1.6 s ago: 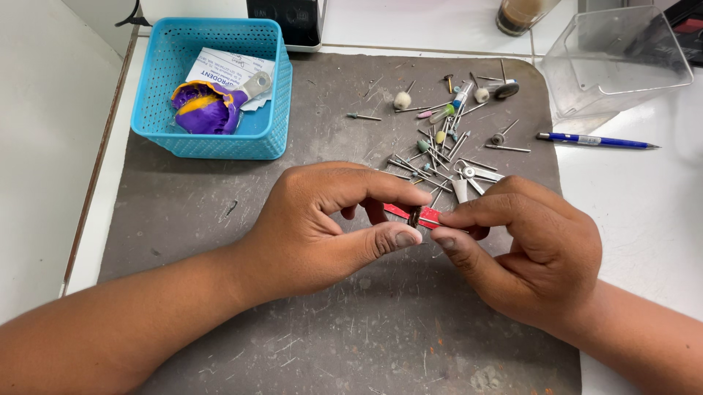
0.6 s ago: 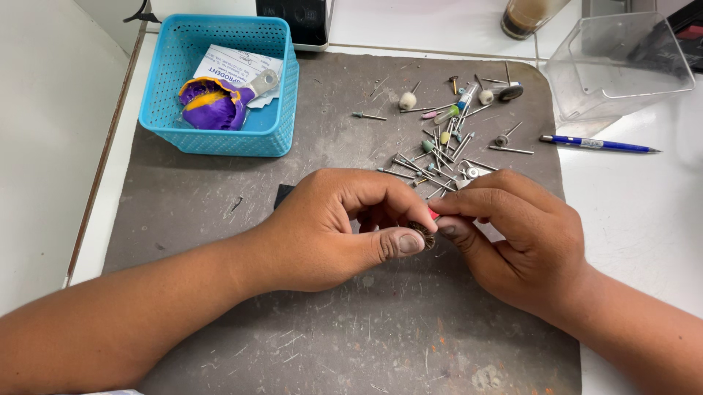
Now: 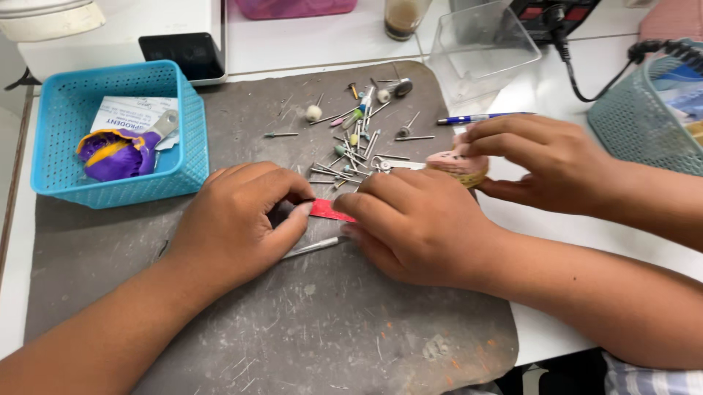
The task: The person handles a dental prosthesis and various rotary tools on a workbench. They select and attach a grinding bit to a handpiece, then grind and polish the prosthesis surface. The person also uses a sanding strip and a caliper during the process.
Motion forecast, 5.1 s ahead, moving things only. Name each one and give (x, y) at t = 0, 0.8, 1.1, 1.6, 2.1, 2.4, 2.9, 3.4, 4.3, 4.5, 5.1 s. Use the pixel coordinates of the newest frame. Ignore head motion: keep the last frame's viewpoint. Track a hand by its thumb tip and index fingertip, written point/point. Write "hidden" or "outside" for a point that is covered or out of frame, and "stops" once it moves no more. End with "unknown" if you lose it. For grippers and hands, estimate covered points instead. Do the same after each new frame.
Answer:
brown wheel brush bit: (309, 210) (274, 190) stops
yellow dental cast: (461, 177) (439, 195) (428, 203) (393, 269) (390, 252) (408, 269) (386, 258) (423, 239) (404, 246) stops
pink dental cast with writing: (456, 162) (439, 180) (426, 187) (376, 232) (379, 219) (389, 228) (373, 210) (365, 200) (357, 274) stops
small tooth-coloured dental crown: hidden hidden hidden hidden hidden hidden (391, 248) (441, 264) (425, 272) stops
left hand: (304, 212)/(300, 199) (320, 191)/(319, 154) (367, 222)/(370, 169) (347, 217)/(396, 189) (353, 235)/(393, 195) (372, 271)/(404, 189) (331, 229)/(380, 176) (359, 192)/(373, 192) (430, 325)/(409, 198) (422, 330)/(402, 205) (422, 336)/(404, 198)
right hand: (357, 231)/(349, 208) (464, 193)/(436, 161) (450, 206)/(430, 171) (412, 265)/(394, 228) (385, 256)/(400, 213) (400, 246)/(424, 223) (392, 258)/(410, 233) (443, 251)/(469, 245) (436, 250)/(447, 256) (436, 254)/(451, 253) (428, 274)/(467, 254)

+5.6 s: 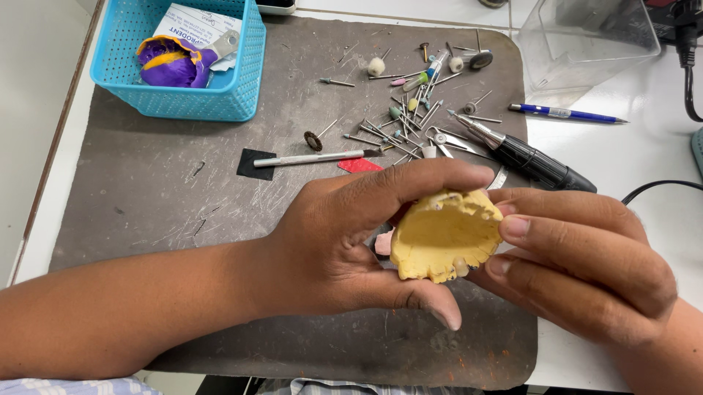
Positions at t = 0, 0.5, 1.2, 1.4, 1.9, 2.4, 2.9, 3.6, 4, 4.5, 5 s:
yellow dental cast: (445, 234) (436, 219) (345, 221) (342, 226) hidden hidden hidden hidden (315, 227) stops
small tooth-coloured dental crown: (461, 268) (504, 205) (560, 124) (551, 127) (455, 225) (454, 232) (454, 233) (424, 193) (419, 185) (443, 227) (461, 286)
black and silver rotary handpiece: (525, 158) (525, 158) (525, 158) (525, 158) (525, 158) (525, 158) (529, 158) (582, 102) (527, 178) (520, 198) (502, 260)
left hand: (442, 330)/(465, 184) (446, 304)/(460, 156) (339, 254)/(350, 201) (332, 259)/(347, 197) (447, 244)/(450, 212) (441, 253)/(437, 244) (439, 252)/(434, 245) (417, 212)/(406, 205) (405, 206)/(401, 203) (429, 241)/(437, 238) (446, 301)/(441, 297)
right hand: (468, 261)/(503, 254) (437, 258)/(453, 228) (548, 131)/(577, 103) (538, 134)/(576, 114) (456, 226)/(479, 213) (453, 229)/(490, 207) (502, 177)/(529, 123) (553, 103)/(567, 111) (496, 186)/(502, 186) (471, 213)/(500, 201) (433, 302)/(508, 249)

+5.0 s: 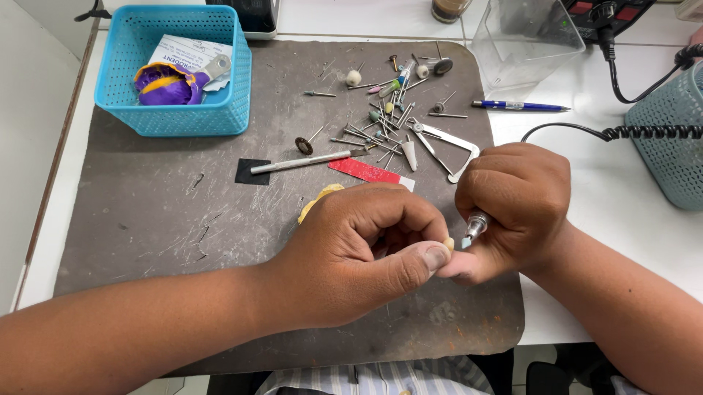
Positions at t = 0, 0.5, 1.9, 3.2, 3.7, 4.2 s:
small tooth-coloured dental crown: (448, 244) (448, 250) (450, 252) (452, 258) (455, 273) (451, 268)
black and silver rotary handpiece: (479, 221) (471, 225) (472, 227) (479, 230) (482, 241) (474, 240)
left hand: (437, 256)/(433, 258) (440, 265)/(432, 266) (440, 266)/(433, 271) (442, 271)/(438, 271) (440, 292)/(431, 288) (439, 281)/(431, 281)
right hand: (427, 266)/(484, 217) (427, 273)/(475, 217) (430, 280)/(478, 218) (429, 279)/(483, 219) (432, 296)/(489, 224) (429, 293)/(480, 222)

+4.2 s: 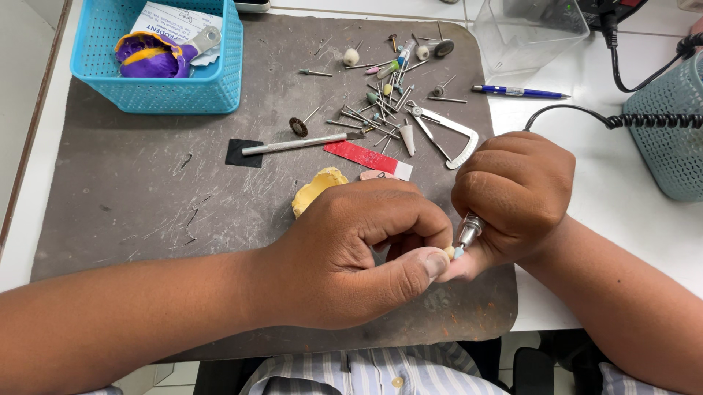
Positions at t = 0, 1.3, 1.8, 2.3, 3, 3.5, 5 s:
small tooth-coloured dental crown: (449, 252) (440, 231) (440, 230) (439, 230) (437, 212) (413, 213) (409, 215)
black and silver rotary handpiece: (472, 225) (464, 211) (464, 210) (463, 210) (487, 199) (450, 210) (441, 211)
left hand: (437, 265)/(428, 265) (430, 244)/(423, 246) (430, 242)/(424, 247) (426, 238)/(423, 242) (425, 237)/(416, 230) (425, 246)/(399, 223) (421, 255)/(393, 231)
right hand: (425, 277)/(478, 208) (415, 256)/(476, 198) (414, 258)/(475, 197) (414, 253)/(472, 197) (439, 237)/(480, 199) (398, 244)/(456, 220) (394, 241)/(453, 223)

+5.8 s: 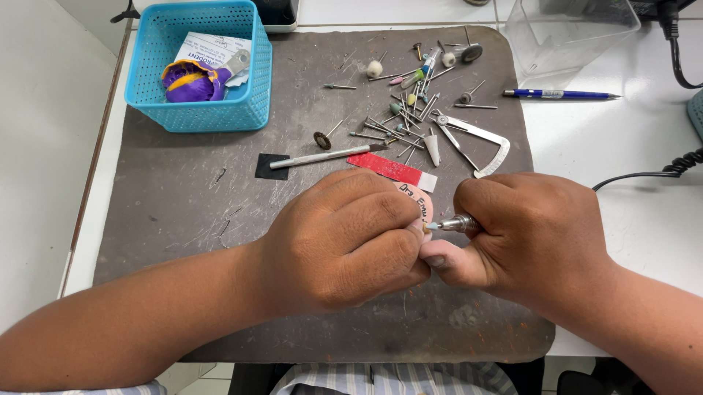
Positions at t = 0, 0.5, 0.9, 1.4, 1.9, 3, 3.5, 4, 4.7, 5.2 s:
small tooth-coloured dental crown: (425, 229) (424, 229) (427, 228) (426, 231) (426, 230) (427, 231) (426, 233) (425, 230) (442, 213) (447, 214)
black and silver rotary handpiece: (467, 223) (466, 224) (468, 219) (467, 223) (467, 223) (465, 224) (467, 226) (465, 222) (541, 214) (531, 249)
left hand: (435, 273)/(410, 245) (434, 271)/(410, 243) (436, 271)/(412, 243) (430, 277)/(409, 245) (431, 275)/(410, 243) (436, 272)/(410, 248) (437, 269)/(410, 248) (433, 268)/(410, 243) (426, 233)/(425, 226) (429, 229)/(440, 221)
right hand: (415, 252)/(483, 233) (413, 252)/(484, 232) (416, 257)/(485, 232) (417, 259)/(486, 231) (417, 259)/(488, 233) (416, 259)/(488, 233) (419, 268)/(488, 234) (417, 256)/(486, 231) (461, 217)/(501, 184) (446, 232)/(464, 184)

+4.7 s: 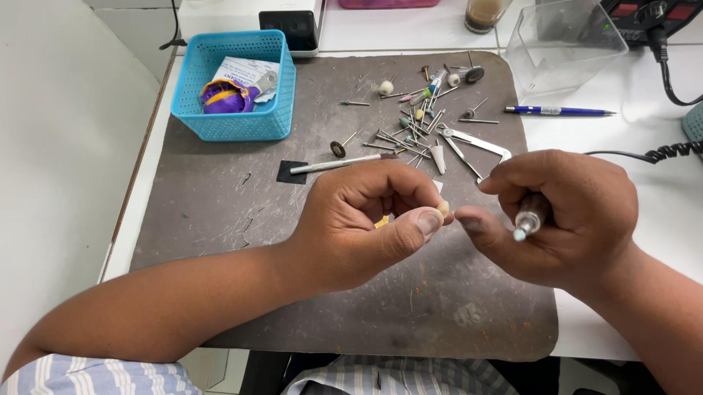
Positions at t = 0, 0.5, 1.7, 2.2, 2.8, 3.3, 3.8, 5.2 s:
small tooth-coloured dental crown: (443, 207) (448, 209) (453, 217) (453, 213) (448, 195) (450, 199) (444, 201) (456, 226)
black and silver rotary handpiece: (533, 212) (523, 241) (529, 255) (533, 243) (515, 194) (509, 207) (514, 194) (484, 220)
left hand: (428, 224)/(428, 220) (431, 222)/(442, 218) (435, 218)/(447, 223) (436, 220)/(449, 209) (441, 213)/(443, 202) (438, 213)/(442, 202) (436, 222)/(438, 213) (445, 243)/(448, 244)
right hand: (461, 215)/(497, 186) (448, 227)/(463, 183) (446, 231)/(469, 208) (459, 217)/(466, 198) (460, 203)/(457, 192) (458, 209)/(471, 202) (470, 220)/(497, 202) (442, 252)/(498, 221)

